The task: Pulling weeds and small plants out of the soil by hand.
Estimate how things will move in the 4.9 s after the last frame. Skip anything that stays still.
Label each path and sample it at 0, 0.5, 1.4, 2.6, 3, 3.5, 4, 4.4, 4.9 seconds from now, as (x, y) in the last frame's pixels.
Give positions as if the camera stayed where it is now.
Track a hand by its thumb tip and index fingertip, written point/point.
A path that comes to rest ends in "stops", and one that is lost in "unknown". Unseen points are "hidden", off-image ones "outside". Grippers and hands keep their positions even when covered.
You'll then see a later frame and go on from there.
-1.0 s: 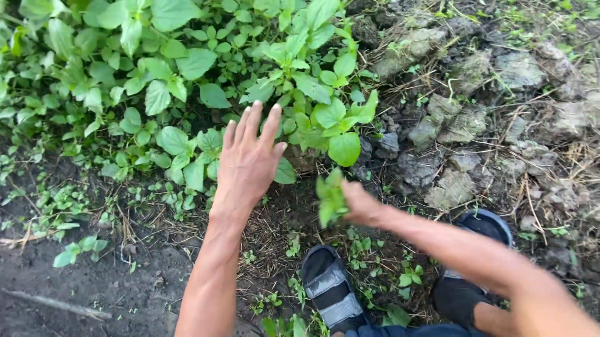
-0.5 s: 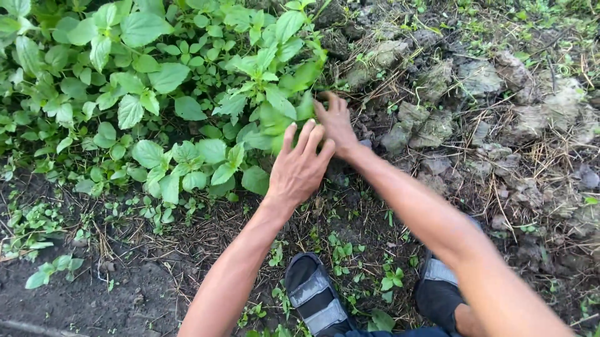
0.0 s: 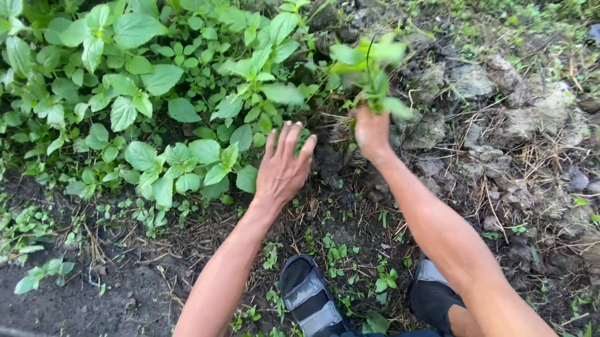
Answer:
round-leaved light green weed: (371, 75) (403, 96) hidden hidden hidden hidden hidden hidden hidden
small weed tuft: hidden hidden (292, 137) (293, 90) (288, 142) hidden hidden hidden hidden
weed with narrow pointed leaves: (251, 82) (251, 82) (251, 82) (251, 82) (251, 82) (263, 91) (352, 23) hidden hidden
tall broad-leaved weed: (282, 30) (282, 30) (282, 30) (282, 30) (282, 30) (282, 30) (282, 30) (295, 41) (242, 64)
left hand: (309, 158)/(313, 139) (296, 158)/(306, 134) (252, 151)/(238, 129) (263, 144)/(256, 128) (253, 146)/(240, 131) (250, 140)/(245, 128) (265, 143)/(258, 124) (263, 145)/(254, 126) (249, 149)/(250, 133)
right hand: (364, 98)/(363, 92) (425, 96)/(425, 97) (298, 133)/(292, 129) (296, 90)/(299, 87) (290, 123)/(286, 100) (270, 123)/(268, 114) (311, 46)/(321, 43) (312, 55)/(307, 48) (276, 68)/(268, 57)

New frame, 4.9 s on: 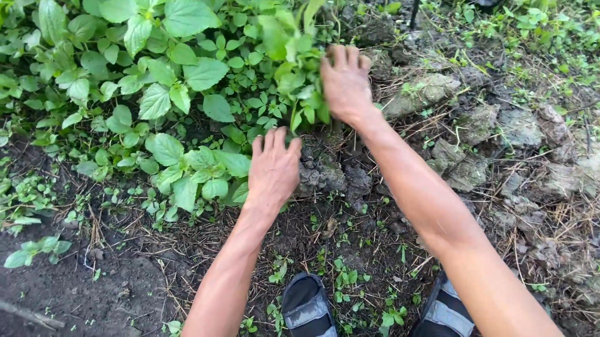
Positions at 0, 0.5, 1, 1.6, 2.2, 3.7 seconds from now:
tall broad-leaved weed: (296, 64) (320, 58) hidden hidden hidden hidden
broad-leaved weed clump: (197, 170) (197, 170) (192, 187) (205, 179) (201, 152) (248, 95)
left hand: (289, 157)/(293, 141) (299, 156)/(300, 140) (259, 178)/(240, 146) (253, 182)/(241, 164) (254, 174)/(226, 138) (208, 187)/(175, 153)
right hand: (330, 74)/(323, 60) (324, 86)/(319, 83) (488, 73)/(484, 56) (273, 159)/(267, 154) (279, 115)/(274, 103) (259, 120)/(251, 119)

